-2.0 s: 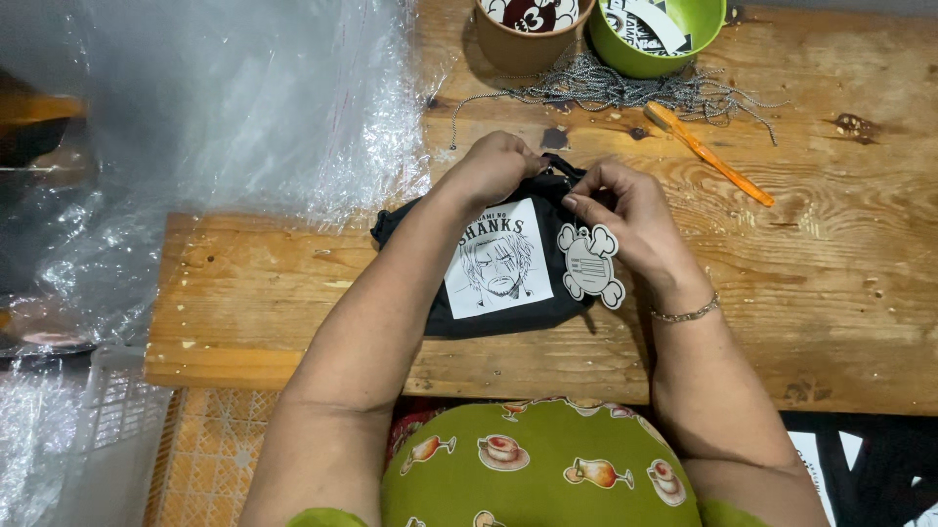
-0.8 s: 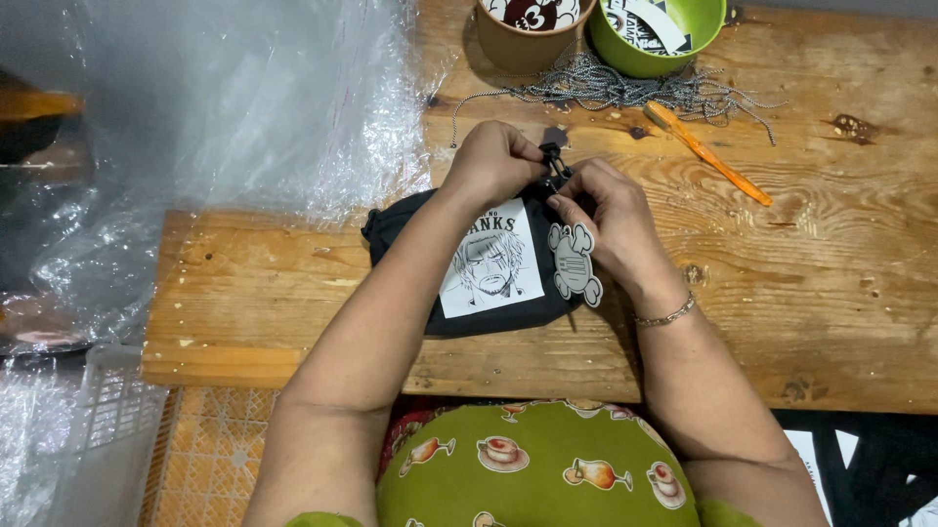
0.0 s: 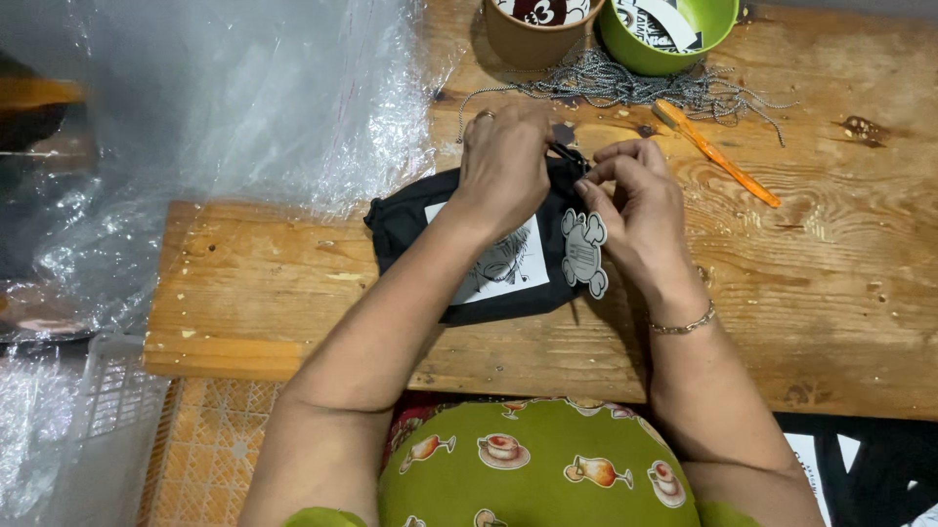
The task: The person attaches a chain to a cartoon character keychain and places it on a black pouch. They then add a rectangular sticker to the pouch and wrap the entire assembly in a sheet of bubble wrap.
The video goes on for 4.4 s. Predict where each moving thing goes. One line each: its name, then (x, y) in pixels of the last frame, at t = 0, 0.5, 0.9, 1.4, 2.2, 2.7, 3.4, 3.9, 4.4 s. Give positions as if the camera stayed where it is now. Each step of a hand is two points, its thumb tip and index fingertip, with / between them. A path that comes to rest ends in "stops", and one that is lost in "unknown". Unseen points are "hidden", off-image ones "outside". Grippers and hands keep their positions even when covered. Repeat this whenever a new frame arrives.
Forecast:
black pouch with Shanks print: (481, 246) (496, 251) stops
skull and crossbones keychain with chain: (583, 252) (546, 249) (553, 245) (554, 245) (556, 248) (557, 253) stops
left hand: (539, 145)/(548, 146) (560, 150)/(567, 139) (556, 154)/(565, 138) (557, 158)/(572, 137) (558, 161)/(573, 135) (558, 162)/(574, 137) (552, 163)/(567, 122) (553, 165)/(558, 145) (557, 178)/(554, 140)
right hand: (581, 186)/(590, 185) (573, 177)/(567, 166) (562, 160)/(560, 154) (580, 158)/(573, 150) (574, 154)/(570, 149) (571, 166)/(572, 164) (561, 165)/(562, 155) (555, 167)/(559, 157) (554, 170)/(561, 161)

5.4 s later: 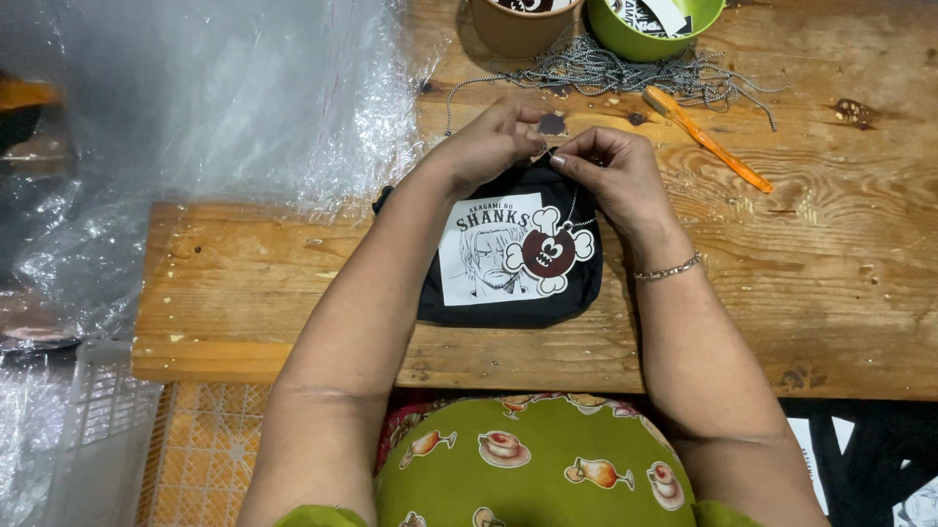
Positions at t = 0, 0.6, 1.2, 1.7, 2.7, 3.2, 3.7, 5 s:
black pouch with Shanks print: (491, 247) (492, 248) (499, 259) (500, 264) stops
skull and crossbones keychain with chain: (548, 250) (553, 241) (566, 246) (569, 246) (571, 230) (565, 225) (563, 220) (576, 221)
left hand: (543, 148)/(540, 121) (566, 173)/(579, 124) (590, 148)/(581, 185) (599, 164)/(558, 183) (579, 134)/(580, 156) (587, 133)/(592, 150) (593, 136)/(594, 141) (573, 138)/(569, 149)
right hand: (546, 165)/(554, 150) (564, 148)/(574, 145) (691, 83)/(610, 72) (661, 94)/(597, 72) (593, 128)/(604, 128) (581, 137)/(584, 140) (566, 151)/(570, 153) (569, 170)/(583, 163)

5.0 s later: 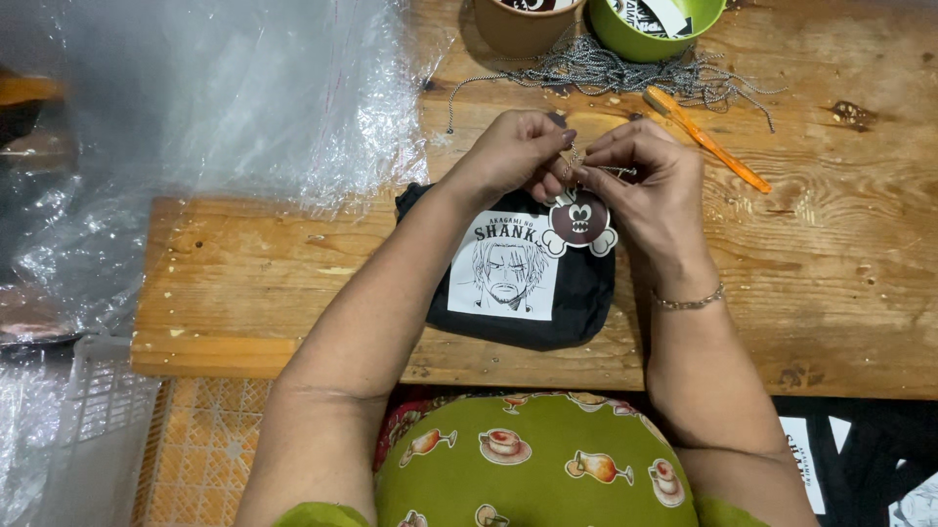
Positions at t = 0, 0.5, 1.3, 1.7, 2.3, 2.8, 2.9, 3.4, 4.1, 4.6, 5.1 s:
skull and crossbones keychain with chain: (579, 220) (577, 222) (569, 210) (570, 214) (565, 218) (569, 223) (570, 221) (567, 221) (574, 217) (597, 238) (585, 245)
left hand: (576, 137)/(572, 149) (573, 131)/(570, 148) (586, 168)/(588, 146) (587, 175)/(581, 173) (573, 167)/(583, 159) (581, 157)/(583, 163) (581, 158)/(582, 163) (580, 148)/(576, 167) (596, 201)/(573, 173) (566, 283)/(581, 218) (573, 321)/(584, 221)
right hand: (572, 168)/(586, 161) (583, 156)/(596, 144) (592, 162)/(595, 157) (591, 158)/(600, 159) (577, 173)/(588, 153) (591, 158)/(585, 153) (593, 159)/(590, 154) (588, 168)/(587, 164) (640, 136)/(632, 173) (603, 196)/(604, 209) (598, 186)/(599, 183)

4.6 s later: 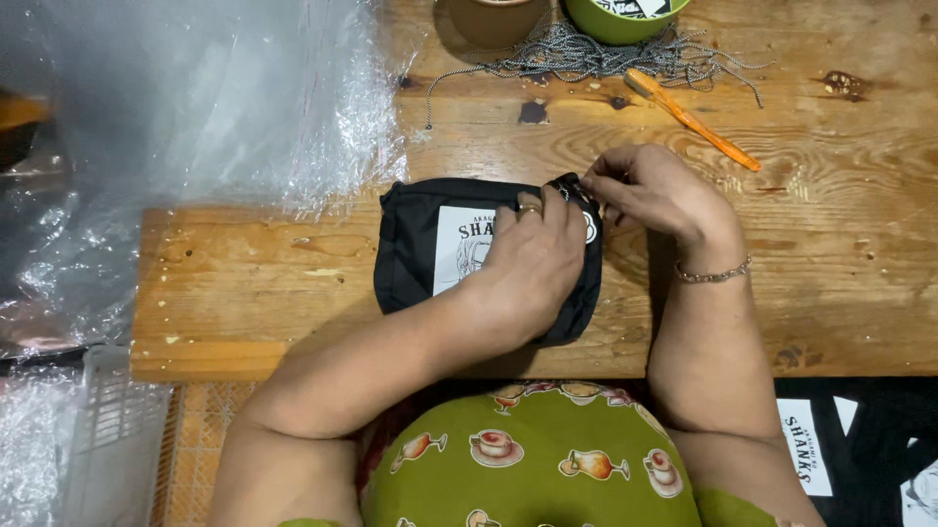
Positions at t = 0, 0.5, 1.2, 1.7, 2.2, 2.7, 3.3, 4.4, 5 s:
black pouch with Shanks print: (488, 259) (494, 250) (519, 191) (538, 178) (543, 174) (539, 177) stops
skull and crossbones keychain with chain: (579, 227) (569, 239) (577, 175) (581, 170) (585, 163) stops
black and white rectangular logo sticker: hidden hidden hidden hidden hidden hidden hidden outside (582, 126)
left hand: (553, 273)/(563, 207) (562, 311)/(566, 210) (575, 238)/(530, 139) (572, 229)/(538, 122) (539, 210)/(527, 122) (574, 211)/(542, 125) (573, 211)/(543, 127) (573, 210)/(544, 127) (507, 120)/(515, 131)
right hand: (585, 184)/(588, 197) (582, 174)/(584, 170) (571, 171)/(582, 159) (575, 186)/(582, 163) (529, 198)/(525, 187) (654, 0)/outside outside outside (609, 135)/(608, 124)

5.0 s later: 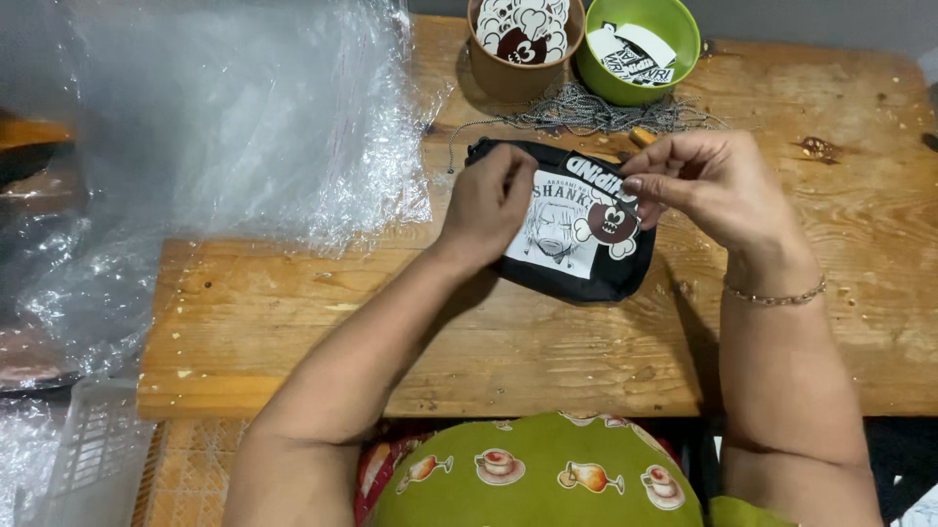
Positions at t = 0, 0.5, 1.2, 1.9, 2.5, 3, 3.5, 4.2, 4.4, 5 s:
black pouch with Shanks print: (557, 224) (557, 224) (557, 224) (553, 220) (554, 218) (555, 218) (554, 219) (561, 228) (560, 246) (556, 242)
black and white rectangular logo sticker: (599, 177) (540, 179) (548, 225) (535, 232) (524, 249) (521, 256) (523, 258) (525, 263) (523, 281) (537, 286)
left hand: (530, 168)/(535, 178) (536, 176)/(530, 184) (523, 224)/(544, 196) (517, 213)/(511, 168) (509, 237)/(499, 200) (499, 255)/(497, 207) (499, 258)/(498, 209) (502, 261)/(502, 214) (507, 280)/(501, 231) (571, 244)/(564, 187)
right hand: (625, 186)/(623, 176) (562, 195)/(559, 184) (577, 229)/(577, 210) (561, 238)/(559, 220) (542, 264)/(541, 242) (536, 264)/(529, 246) (563, 270)/(551, 268) (546, 306)/(525, 276) (539, 319)/(521, 295) (532, 318)/(536, 298)

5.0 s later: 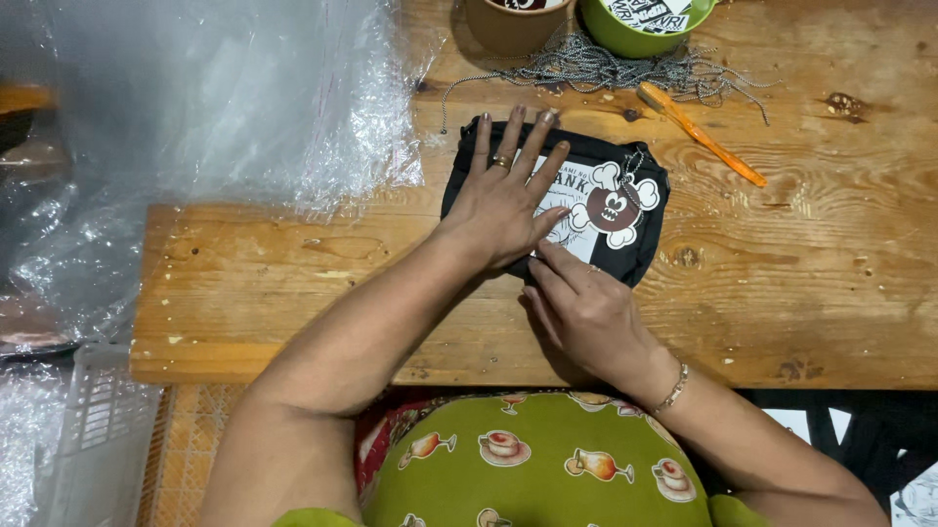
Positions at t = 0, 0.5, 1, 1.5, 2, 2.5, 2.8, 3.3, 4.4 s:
black pouch with Shanks print: (555, 206) (557, 206) (559, 208) (554, 203) (555, 201) (555, 206) (556, 208) (572, 206) (584, 211)
black and white rectangular logo sticker: (533, 252) (536, 251) (522, 239) (513, 238) (499, 233) (517, 230) stops
clear plastic wrapping sheet: hidden hidden hidden hidden hidden hidden hidden (241, 99) (433, 34)
left hand: (571, 208)/(565, 147) (573, 212)/(567, 146) (539, 138)/(543, 119) (519, 137)/(500, 102) (517, 147)/(505, 108) (515, 144)/(512, 112) (496, 122)/(502, 101) (304, 68)/(234, 32) (480, 99)/(487, 108)
right hand: (527, 285)/(532, 264) (539, 277)/(538, 269) (551, 272)/(550, 265) (564, 229)/(570, 228) (510, 232)/(508, 204) (535, 186)/(540, 153) (607, 162)/(627, 167) (632, 168)/(653, 172) (637, 131)/(646, 146)

